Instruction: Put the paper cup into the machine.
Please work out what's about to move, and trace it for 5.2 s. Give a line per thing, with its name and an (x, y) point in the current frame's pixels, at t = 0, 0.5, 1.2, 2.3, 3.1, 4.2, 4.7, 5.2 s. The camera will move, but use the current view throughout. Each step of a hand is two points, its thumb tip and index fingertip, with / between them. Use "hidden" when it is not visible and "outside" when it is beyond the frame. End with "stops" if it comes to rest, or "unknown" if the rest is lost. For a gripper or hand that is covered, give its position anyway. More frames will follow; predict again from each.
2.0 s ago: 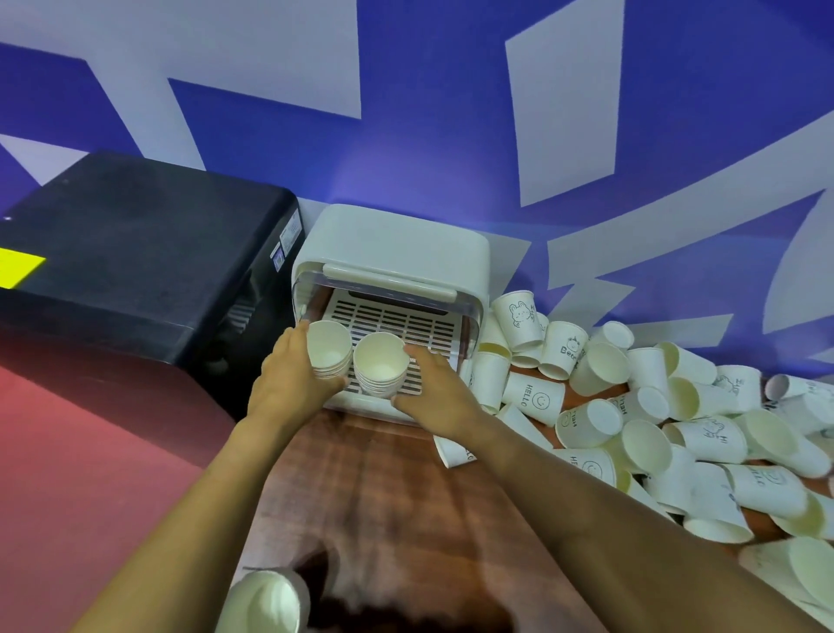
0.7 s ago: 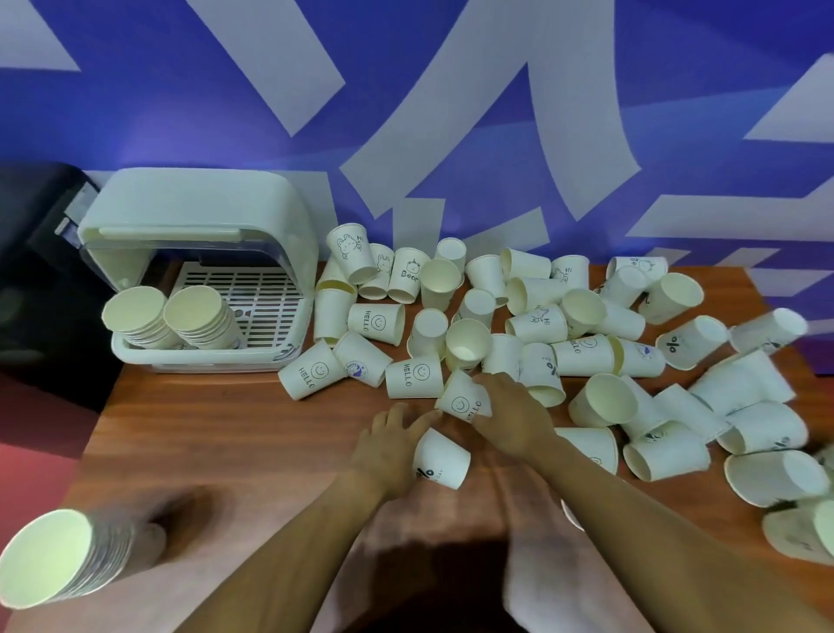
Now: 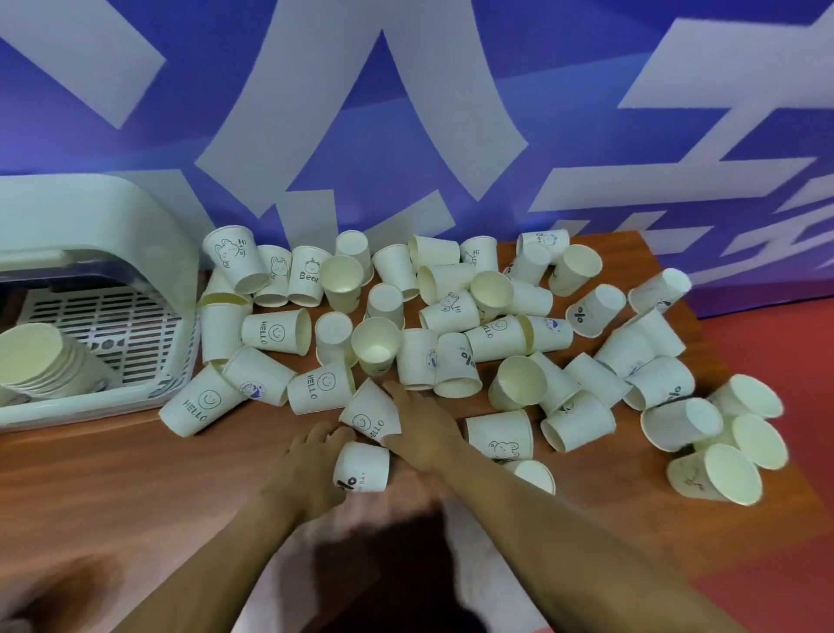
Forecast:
white paper cup with percent sign: (361, 467) (355, 467) (293, 480) outside outside outside outside hidden
white HELLO smiley paper cup: (371, 411) (390, 411) (375, 430) (204, 410) (18, 326) (26, 350) stops
left hand: (348, 491)/(355, 431) (350, 496)/(347, 428) (311, 482)/(289, 422) outside outside outside (133, 399)/(106, 334) (445, 451)/(427, 388)
right hand: (383, 438)/(389, 379) (398, 446)/(406, 372) (362, 479)/(378, 399) (148, 417)/(192, 365) outside (29, 376)/(38, 297) (243, 406)/(249, 344) (503, 440)/(500, 385)

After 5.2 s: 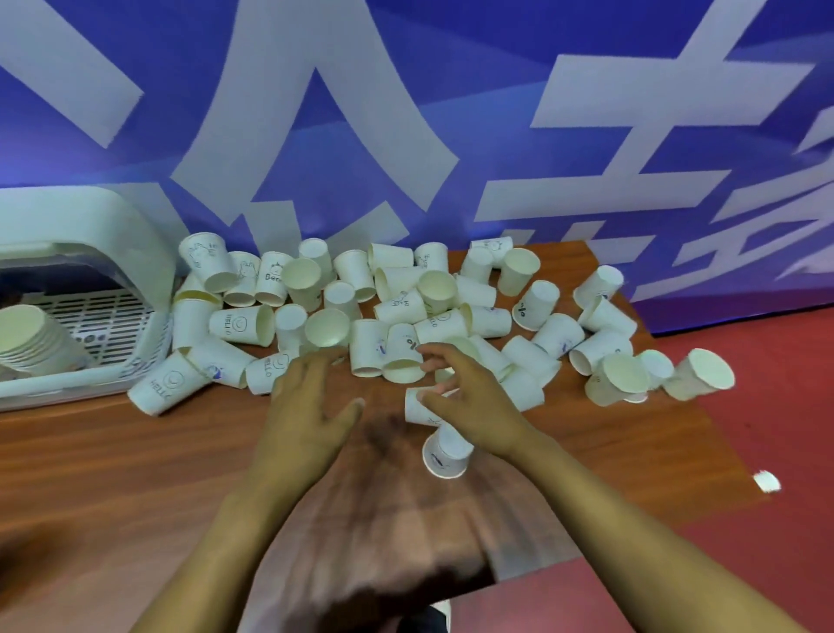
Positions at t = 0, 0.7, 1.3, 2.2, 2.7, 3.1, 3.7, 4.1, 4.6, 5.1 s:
white printed paper cup: (616, 378) (616, 378) (616, 378) (611, 392) (592, 404) (585, 404) (570, 407) (543, 404) (76, 572) (88, 535)
white paper cup: (698, 375) (698, 375) (708, 371) (665, 375) (643, 381) (648, 404) (635, 394) (667, 376) (523, 339) (378, 401)
left hand: (362, 398)/(348, 345) (478, 412)/(468, 362) (621, 391)/(603, 348) (635, 409)/(608, 361) (611, 421)/(587, 370) (606, 422)/(580, 369) (593, 425)/(564, 369) (575, 420)/(533, 358) (138, 566)/(46, 549) (116, 521)/(35, 525)
right hand: (417, 392)/(416, 346) (607, 377)/(615, 348) (704, 350)/(710, 332) (656, 393)/(641, 353) (628, 393)/(617, 354) (631, 398)/(620, 360) (634, 412)/(620, 359) (651, 378)/(642, 336) (511, 356)/(515, 303) (366, 407)/(364, 353)

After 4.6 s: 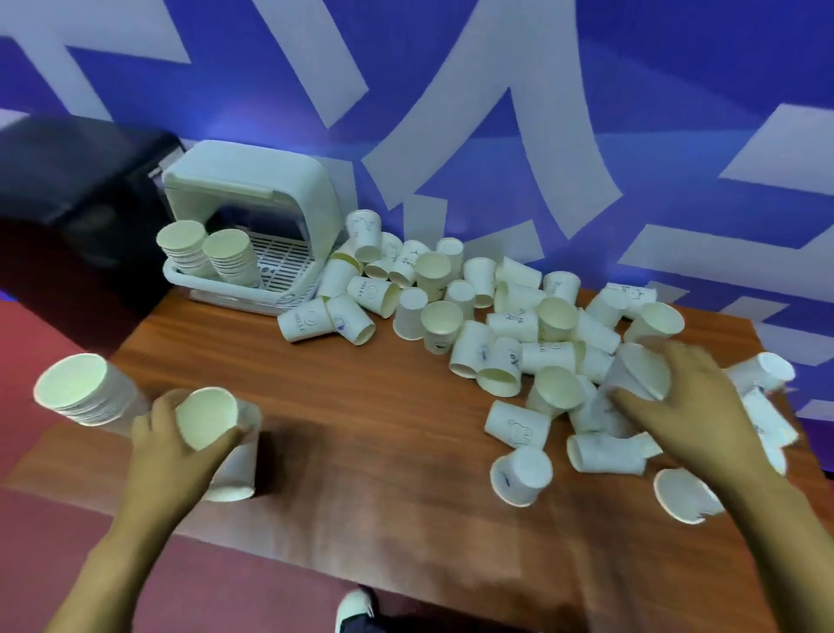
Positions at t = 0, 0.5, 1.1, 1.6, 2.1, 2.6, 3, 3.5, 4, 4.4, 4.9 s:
white printed paper cup: (212, 419) (224, 403) (245, 360) (181, 282) (138, 209) (156, 209) (177, 231) (170, 232) stops
white paper cup: (633, 381) (461, 385) (363, 362) (271, 308) (216, 235) (206, 218) (218, 239) (226, 242) stops
white HELLO smiley paper cup: (235, 470) (235, 470) (235, 470) (235, 470) (235, 470) (235, 470) (235, 470) (235, 470) (235, 470) (297, 467) (302, 459)
left hand: (250, 432)/(201, 395) (243, 399)/(196, 380) (255, 366)/(241, 331) (187, 291)/(178, 252) (141, 223)/(133, 175) (162, 221)/(153, 177) (178, 243)/(176, 206) (169, 244)/(182, 199) (224, 369)/(270, 358) (194, 479)/(264, 443) (245, 469)/(279, 425)
right hand: (613, 394)/(636, 343) (453, 388)/(466, 341) (348, 361)/(375, 319) (257, 303)/(284, 265) (208, 243)/(220, 194) (186, 224)/(206, 186) (198, 240)/(221, 204) (227, 259)/(244, 223) (294, 316)/(316, 292) (329, 340)/(353, 311) (340, 342)/(361, 307)

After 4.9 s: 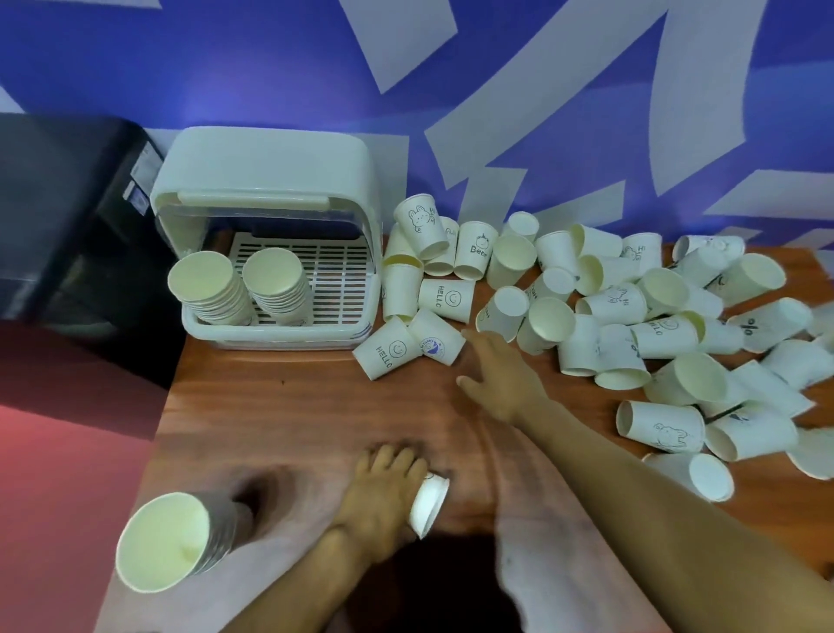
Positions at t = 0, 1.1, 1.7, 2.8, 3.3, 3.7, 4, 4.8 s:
white HELLO smiley paper cup: (425, 504) (375, 366) (191, 260) (203, 262) (216, 278) (200, 271) stops
white paper cup with blue logo: (437, 337) (450, 350) (321, 287) (274, 255) (268, 280) stops
white HELLO smiley paper cup: (387, 350) (387, 350) (387, 350) (387, 350) (387, 350) (387, 350) (387, 350) (409, 348)
left hand: (410, 560)/(418, 490) (381, 405)/(357, 334) (195, 275)/(139, 217) (217, 273)/(167, 225) (234, 304)/(190, 246) (244, 293)/(200, 222) (350, 324)/(340, 273) (412, 348)/(407, 312)
right hand: (457, 376)/(466, 326) (460, 360)/(491, 304) (300, 318)/(329, 254) (271, 276)/(291, 269) (269, 308)/(284, 286) (309, 316)/(313, 271) (401, 332)/(407, 293) (453, 314)/(455, 271)

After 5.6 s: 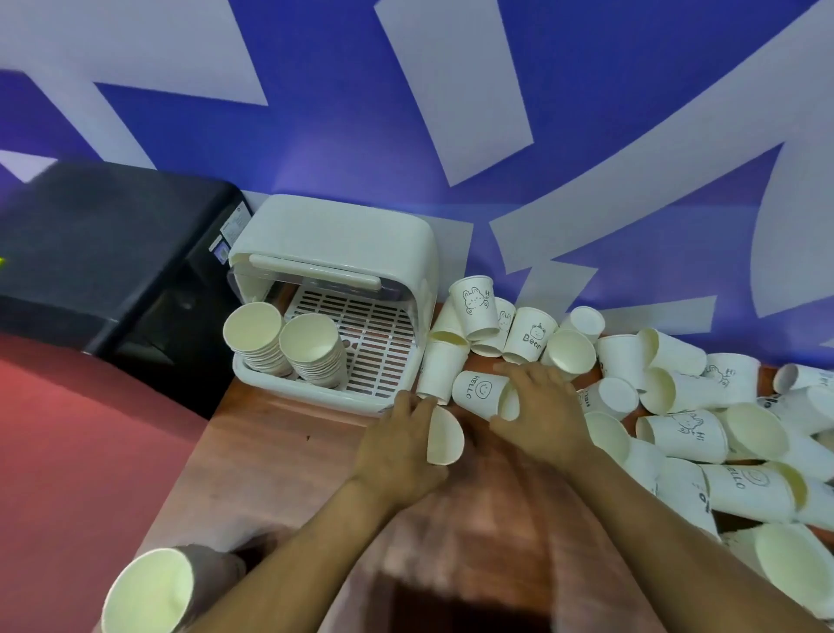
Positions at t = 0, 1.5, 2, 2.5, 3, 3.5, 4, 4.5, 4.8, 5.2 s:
white HELLO smiley paper cup: (442, 436) (226, 310) (250, 321) (260, 328) (253, 327) stops
white HELLO smiley paper cup: (485, 395) (289, 331) (301, 339) (303, 344) (305, 341) stops
white paper cup: (784, 561) (784, 561) (784, 561) (784, 561) (784, 561) (784, 561) (784, 561) (784, 561) (773, 553) (753, 542)
white paper cup with blue logo: outside outside outside outside outside outside outside outside (789, 625) (786, 628)
left hand: (450, 463)/(439, 397) (238, 333)/(210, 271) (262, 344)/(238, 288) (267, 356)/(248, 287) (313, 393)/(306, 305) (514, 564)/(511, 461) outside/(723, 603) outside/(783, 576) outside/(810, 519) (821, 598)/(794, 508)
right hand: (490, 415)/(496, 361) (267, 346)/(279, 290) (278, 351)/(296, 304) (283, 358)/(300, 307) (342, 435)/(365, 376) (544, 541)/(550, 480) outside/(769, 619) outside outside outside

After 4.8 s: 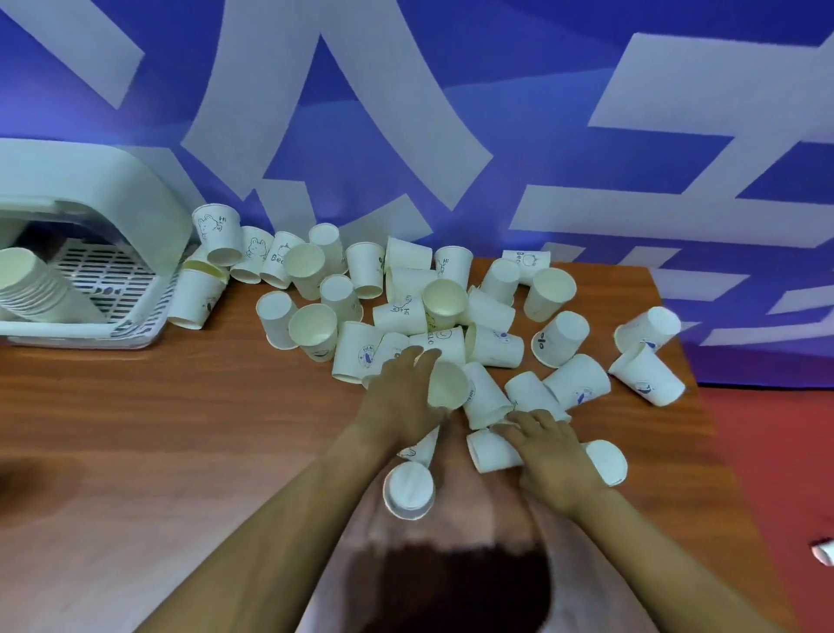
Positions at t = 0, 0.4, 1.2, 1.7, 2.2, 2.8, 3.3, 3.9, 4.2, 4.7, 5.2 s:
white paper cup: (447, 386) (452, 387) (263, 355) (174, 347) (82, 330) outside outside outside outside outside outside
white paper cup with blue logo: (495, 449) (498, 452) (396, 370) (279, 370) (206, 349) outside outside outside outside outside outside
left hand: (453, 407)/(436, 344) (460, 405)/(448, 346) (266, 376)/(240, 315) (162, 368)/(129, 304) (66, 341)/(38, 284) outside outside outside outside outside outside/(19, 333)
right hand: (534, 500)/(498, 443) (548, 498)/(505, 441) (374, 384)/(393, 320) (230, 348)/(264, 319) (138, 350)/(184, 299) outside outside outside outside/(3, 234) outside/(21, 265) (69, 378)/(93, 346)

